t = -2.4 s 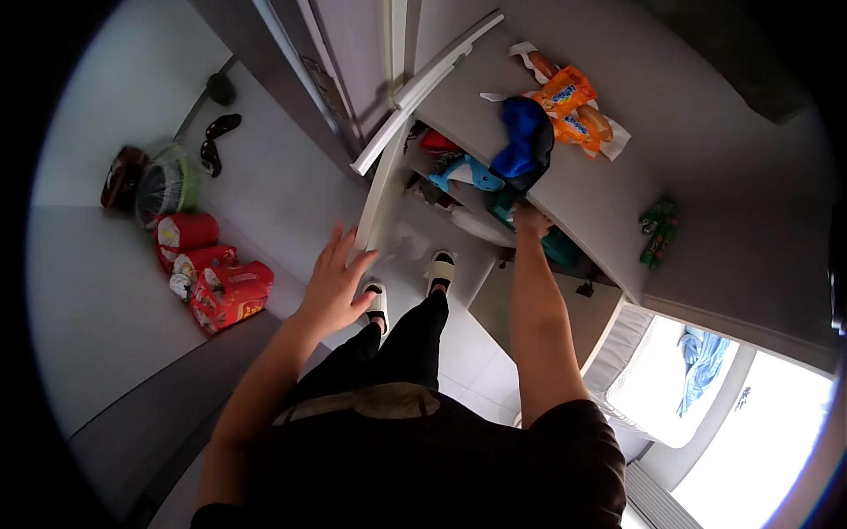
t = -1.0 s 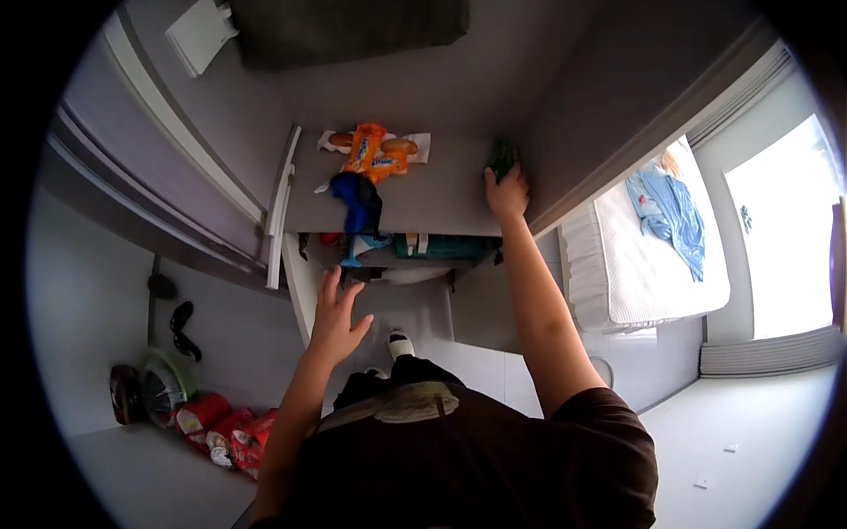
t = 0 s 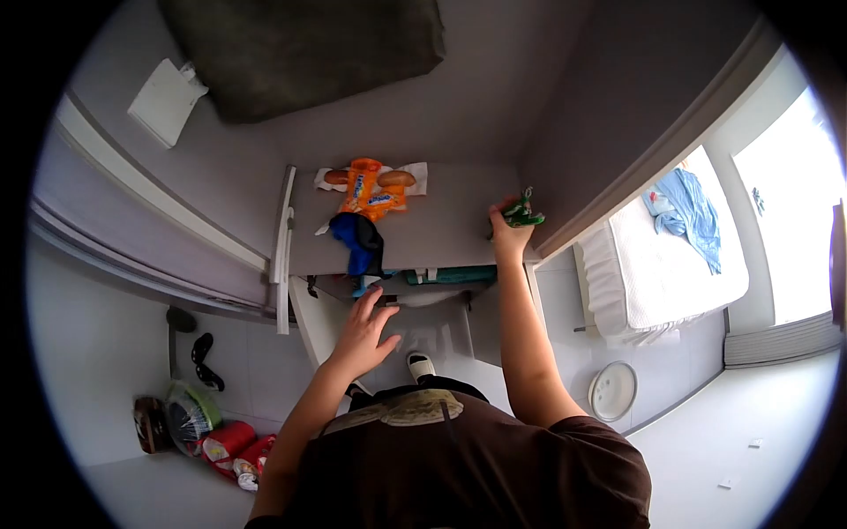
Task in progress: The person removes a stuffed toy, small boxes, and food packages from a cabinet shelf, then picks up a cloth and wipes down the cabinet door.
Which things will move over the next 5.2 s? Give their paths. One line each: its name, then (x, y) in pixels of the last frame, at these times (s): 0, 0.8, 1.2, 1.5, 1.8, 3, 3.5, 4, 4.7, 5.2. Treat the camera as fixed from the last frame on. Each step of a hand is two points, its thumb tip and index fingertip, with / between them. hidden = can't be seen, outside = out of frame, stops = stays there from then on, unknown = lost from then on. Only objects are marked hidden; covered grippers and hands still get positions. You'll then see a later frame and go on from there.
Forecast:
green snack packets: (520, 212) (463, 297) hidden hidden hidden hidden hidden hidden hidden hidden
orange snack packets: (369, 192) (369, 192) (369, 192) (369, 192) (369, 192) (413, 161) (460, 299) hidden hidden hidden
golden bun in white wrapper: (398, 179) (398, 179) (398, 179) (398, 179) (398, 179) (398, 179) (398, 179) (398, 179) (382, 166) (339, 180)
left-hinged beige cabinet door: (319, 324) (335, 323) (338, 323) (328, 317) (323, 316) (314, 324) (318, 319) (317, 320) (305, 324) (304, 323)
left hand: (396, 338)/(394, 310) (405, 346)/(402, 323) (381, 360)/(376, 339) (369, 359)/(361, 339) (368, 344)/(360, 323) (356, 349)/(349, 329) (359, 348)/(351, 328) (351, 357)/(343, 336) (337, 360)/(326, 341) unknown
right hand: (492, 207)/(502, 201) (462, 314)/(471, 289) (469, 267)/(478, 256) (469, 284)/(474, 272) (430, 308)/(432, 307) (407, 179)/(406, 148) (454, 306)/(458, 286) (435, 312)/(438, 299) (380, 190)/(386, 160) (346, 198)/(348, 170)

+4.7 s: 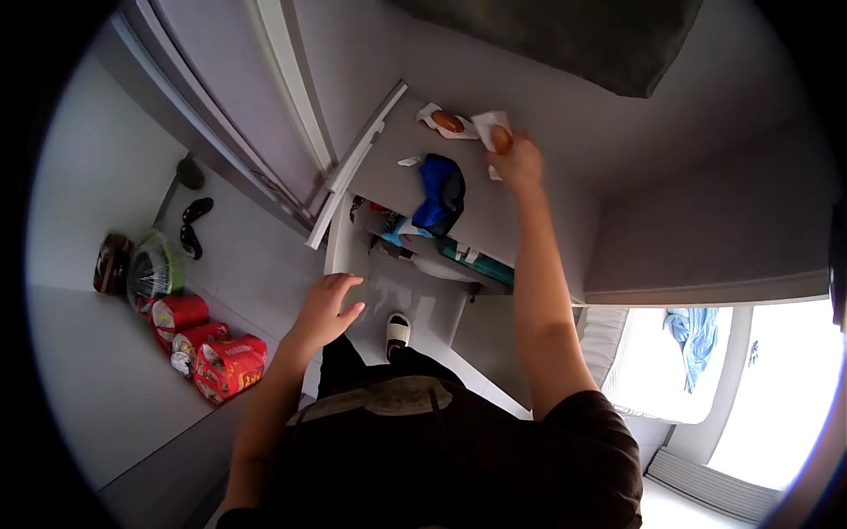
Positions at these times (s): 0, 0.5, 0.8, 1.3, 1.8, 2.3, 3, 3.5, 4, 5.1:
golden bun in white wrapper: (498, 138) (443, 122) (496, 144) (500, 296) hidden hidden hidden hidden hidden hidden
brown bun in white wrapper: (447, 122) (466, 119) (478, 118) (493, 278) hidden hidden hidden hidden hidden hidden
blue and black cloth mask: (439, 193) (439, 193) (439, 193) (439, 193) (439, 193) (439, 193) (486, 173) (493, 167) stops
small clear plastic scrap: (408, 161) (408, 161) (408, 161) (408, 161) (408, 161) (408, 161) (408, 161) (412, 168) (353, 224) (120, 247)
left-hinged beige cabinet door: (345, 251) (346, 250) (347, 249) (354, 253) (351, 261) (350, 251) (343, 253) (339, 252) (337, 269) (337, 269)
right hand: (488, 159)/(507, 135) (445, 145)/(461, 120) (477, 157)/(503, 136) (481, 292)/(484, 292) (535, 234)/(529, 230) (483, 279)/(478, 280) (482, 188)/(482, 165) (416, 173)/(420, 166) (364, 228)/(362, 226) (200, 152)/(222, 145)

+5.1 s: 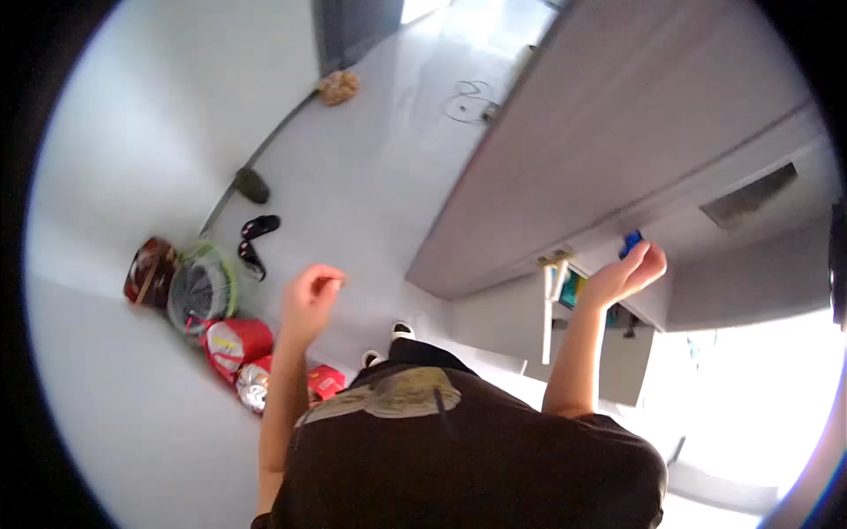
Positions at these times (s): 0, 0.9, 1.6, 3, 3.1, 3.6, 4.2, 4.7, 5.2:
blue and black cloth mask: (631, 243) (611, 258) (358, 152) outside outside outside outside (534, 26) (539, 27)
small clear plastic scrap: (339, 283) (490, 244) (307, 136) outside outside outside outside hidden hidden
left hand: (336, 284)/(340, 280) (480, 239)/(488, 239) (302, 137)/(309, 134) outside outside outside outside outside outside
right hand: (635, 249)/(639, 247) (611, 264)/(618, 267) (384, 123)/(381, 126) outside outside outside outside (538, 22)/(539, 25) (543, 25)/(542, 28)

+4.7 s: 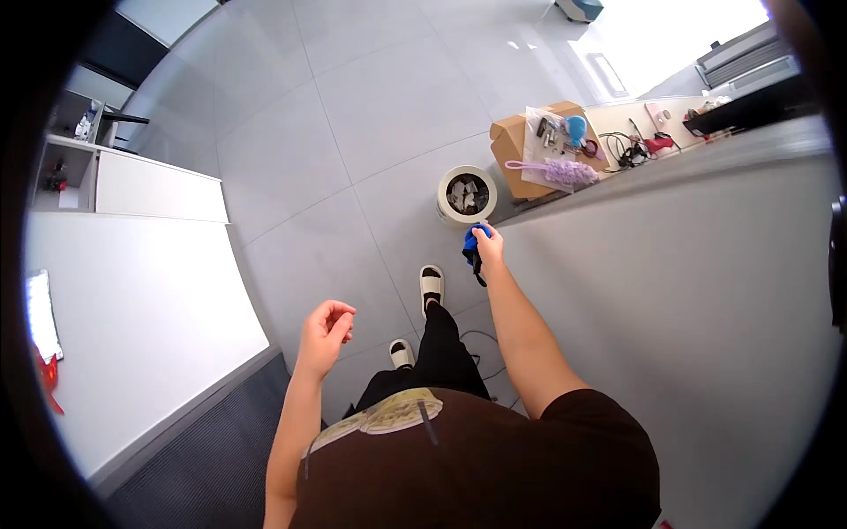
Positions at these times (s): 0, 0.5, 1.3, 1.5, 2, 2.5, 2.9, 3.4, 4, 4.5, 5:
blue and black cloth mask: (474, 247) (476, 214) (476, 357) (469, 472) outside outside outside outside outside outside outside
left hand: (352, 312)/(355, 313) (375, 232)/(379, 232) (429, 375)/(449, 345) (456, 470)/(487, 450) outside outside outside outside outside outside outside
right hand: (473, 228)/(476, 223) (475, 195)/(475, 197) (499, 380)/(494, 351) (469, 488)/(480, 468) outside outside outside outside outside outside outside

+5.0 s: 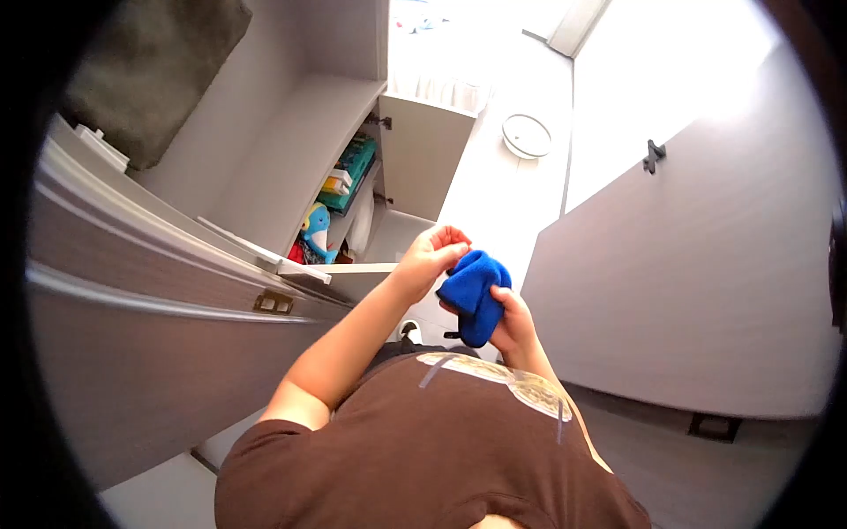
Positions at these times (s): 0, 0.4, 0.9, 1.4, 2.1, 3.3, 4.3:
blue and black cloth mask: (474, 295) (405, 203) (299, 257) (297, 268) (426, 256) (295, 259) (384, 123)
left-hinged beige cabinet door: (355, 279) (355, 279) (355, 279) (355, 279) (355, 279) (360, 284) (352, 261)
left hand: (462, 245)/(465, 241) (380, 220)/(379, 218) (377, 275)/(380, 275) (388, 297)/(390, 295) (371, 289)/(374, 287) (407, 271)/(395, 264) (412, 210)/(400, 208)
right hand: (494, 285)/(472, 265) (409, 201)/(401, 198) (311, 258)/(294, 254) (314, 267)/(298, 272) (433, 244)/(420, 259) (308, 249)/(286, 250) (394, 127)/(387, 117)

